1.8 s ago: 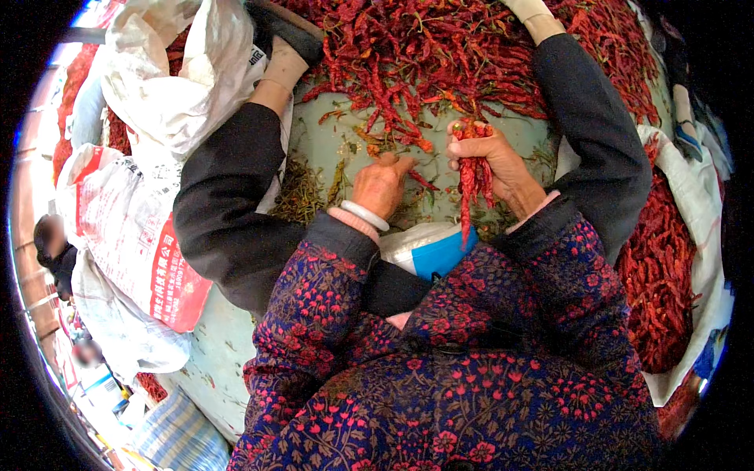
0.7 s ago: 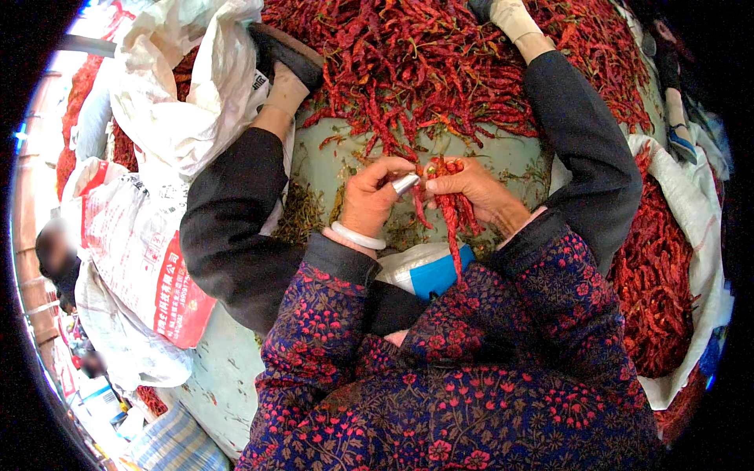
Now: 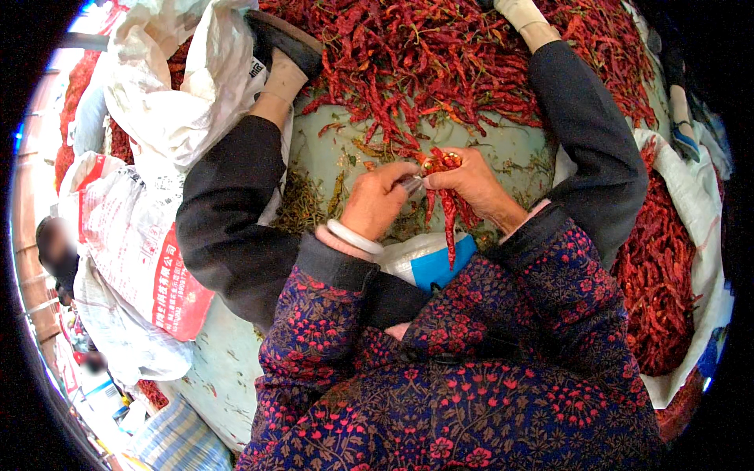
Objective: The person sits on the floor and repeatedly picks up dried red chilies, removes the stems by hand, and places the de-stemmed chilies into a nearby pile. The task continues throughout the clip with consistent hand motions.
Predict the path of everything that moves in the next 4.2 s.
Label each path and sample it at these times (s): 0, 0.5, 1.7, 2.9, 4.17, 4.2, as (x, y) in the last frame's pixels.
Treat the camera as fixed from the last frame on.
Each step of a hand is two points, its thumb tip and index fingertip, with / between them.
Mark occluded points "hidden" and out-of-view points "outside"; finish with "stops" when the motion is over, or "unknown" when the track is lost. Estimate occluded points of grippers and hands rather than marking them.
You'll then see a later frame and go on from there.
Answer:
bunch of dried red chilies: (448, 192) (453, 203) (464, 181) (458, 168) stops
left hand: (405, 186)/(414, 169) (412, 192)/(413, 186) (383, 160)/(394, 142) (405, 166)/(416, 146) (414, 167)/(429, 166) (414, 167)/(429, 166)
right hand: (426, 180)/(428, 174) (431, 192)/(437, 191) (439, 159)/(436, 155) (444, 134)/(434, 132) (441, 141)/(440, 131) (441, 141)/(440, 131)

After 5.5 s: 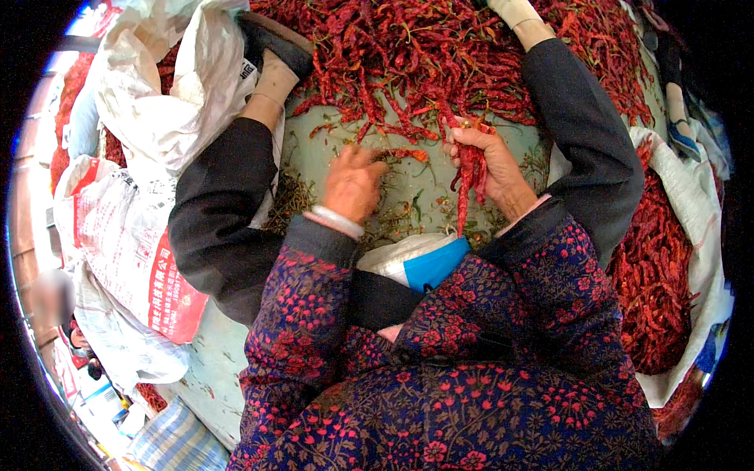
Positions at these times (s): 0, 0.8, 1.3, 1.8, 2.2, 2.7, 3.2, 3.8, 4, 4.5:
bunch of dried red chilies: (470, 165) (470, 161) (480, 156) (497, 147) (499, 145) (484, 151) (476, 153) (477, 154) (477, 155) (470, 155)
pale blotchy red chili: hidden hidden (412, 134) (407, 131) (422, 163) (425, 174) stops
small orange chili: (406, 154) (382, 168) (367, 178) (367, 178) hidden hidden hidden hidden hidden hidden
left hand: (371, 181)/(382, 170) (409, 140)/(415, 134) (378, 136)/(378, 123) (360, 141)/(363, 135) (381, 168)/(391, 155) (390, 132)/(395, 121) (389, 147)/(390, 140) (394, 131)/(388, 133) (405, 127)/(390, 131) (394, 136)/(392, 121)
right hand: (457, 131)/(449, 122) (459, 129)/(452, 121) (469, 119)/(456, 116) (494, 105)/(483, 103) (497, 104)/(486, 102) (475, 113)/(467, 116) (466, 117)/(460, 119) (468, 117)/(462, 120) (468, 121)/(461, 123) (457, 124)/(440, 115)

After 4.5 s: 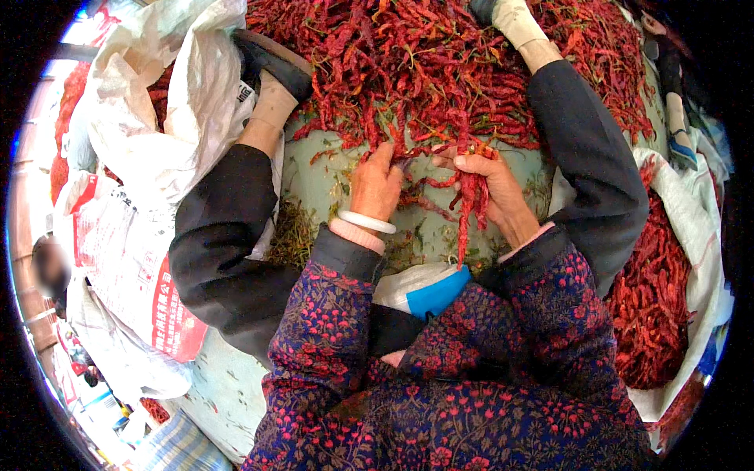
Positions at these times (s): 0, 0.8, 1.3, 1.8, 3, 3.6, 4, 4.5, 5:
bunch of dried red chilies: (472, 188) (472, 180) (463, 184) (471, 183) (464, 191) (457, 186) (454, 193) (458, 187) (458, 187)
left hand: (394, 165)/(393, 149) (419, 182)/(431, 168) (418, 186)/(433, 170) (424, 191)/(443, 168) (372, 209)/(383, 200) (377, 156)/(384, 141) (421, 189)/(426, 180) (420, 184)/(432, 169) (427, 186)/(430, 179)
right hand: (459, 158)/(442, 146) (474, 142)/(459, 139) (456, 154)/(447, 143) (471, 145)/(458, 144) (459, 155)/(452, 153) (450, 160)/(445, 152) (445, 164)/(447, 152) (451, 159)/(451, 147) (449, 161)/(454, 148)

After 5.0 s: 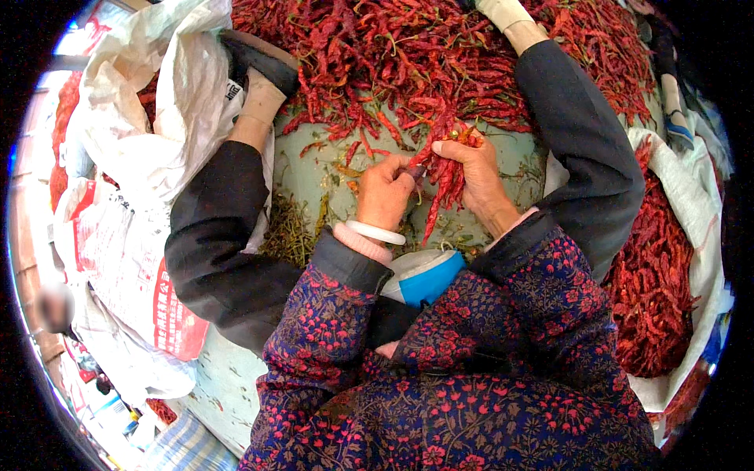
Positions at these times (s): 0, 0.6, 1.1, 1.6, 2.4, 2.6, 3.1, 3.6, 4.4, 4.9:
bunch of dried red chilies: (448, 172) (444, 176) (447, 176) (441, 180) (440, 181) (434, 185) (448, 192) (682, 205) hidden hidden
left hand: (416, 172)/(420, 165) (411, 182)/(416, 160) (411, 184)/(422, 181) (408, 182)/(406, 180) (403, 189)/(407, 182) (401, 186)/(401, 185) (329, 182)/(324, 181) (317, 209)/(317, 194) (324, 212)/(324, 199) (314, 215)/(318, 200)
right hand: (437, 146)/(442, 132) (434, 151)/(435, 137) (441, 145)/(433, 137) (432, 151)/(425, 148) (432, 151)/(424, 152) (426, 157)/(420, 157) (433, 164)/(427, 160) (673, 203)/(681, 176) (659, 261)/(674, 240) (660, 281)/(675, 258)

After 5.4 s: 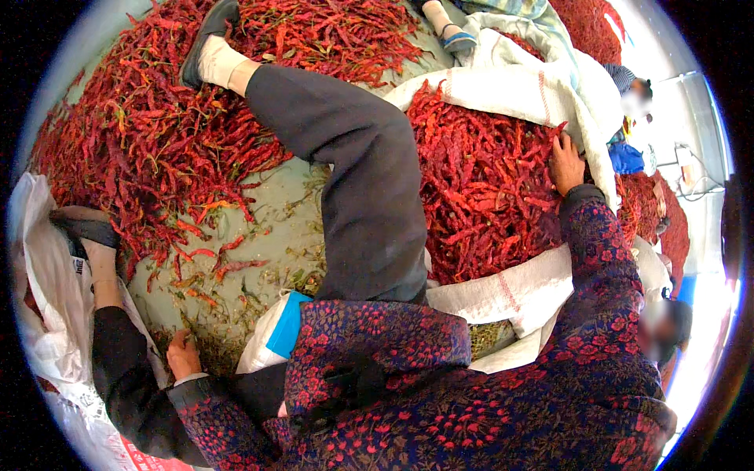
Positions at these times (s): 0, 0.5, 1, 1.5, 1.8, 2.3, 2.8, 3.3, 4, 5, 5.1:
small handful of dried red chilies: hidden hidden hidden hidden hidden hidden hidden (182, 220) (190, 262) (214, 269) (220, 276)
left hand: (185, 340)/(183, 328) (188, 332)/(185, 317) (195, 327)/(191, 312) (199, 321)/(193, 310) (204, 323)/(196, 308) (196, 318)/(190, 304) (196, 314)/(194, 307) (201, 303)/(200, 303) (168, 291)/(161, 271) (203, 297)/(196, 280) (209, 304)/(203, 284)
right hand: (559, 157)/(554, 134) (541, 179)/(539, 140) (477, 180)/(471, 148) (316, 417)/(260, 422) (264, 467)/(237, 465) (216, 433)/(199, 418) (194, 229)/(201, 223) (183, 229)/(189, 214) (186, 261)/(188, 257) (219, 274)/(227, 279) (219, 279)/(228, 283)

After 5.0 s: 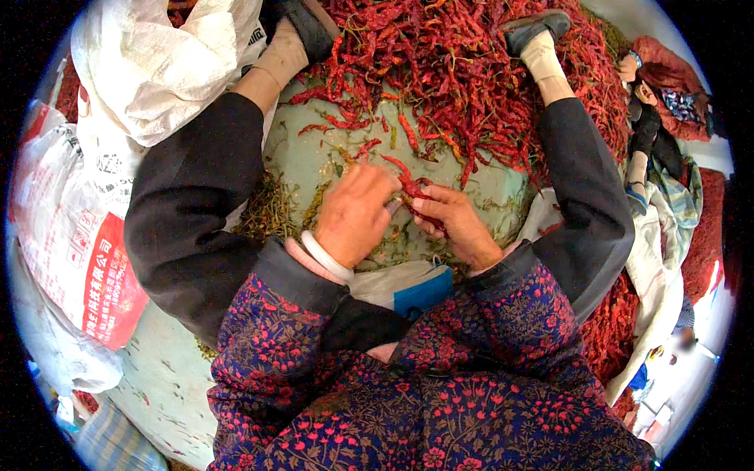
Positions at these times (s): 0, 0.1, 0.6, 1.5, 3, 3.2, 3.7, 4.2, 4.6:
small handful of dried red chilies: (413, 190) (415, 200) (410, 193) hidden (422, 135) (419, 169) (424, 202) (404, 197) (435, 174)
left hand: (381, 202)/(396, 184) (380, 213)/(400, 194) (393, 217)/(404, 204) (410, 202)/(408, 194) (352, 179)/(366, 157) (376, 182)/(397, 160) (393, 218)/(403, 207) (382, 211)/(380, 210) (342, 206)/(345, 201)
right hand: (417, 199)/(417, 209) (413, 204)/(415, 213) (415, 200)/(408, 202) (421, 203)/(419, 201) (416, 126)/(417, 129) (416, 167)/(412, 170) (420, 205)/(419, 211) (399, 218)/(407, 213) (427, 178)/(420, 182)

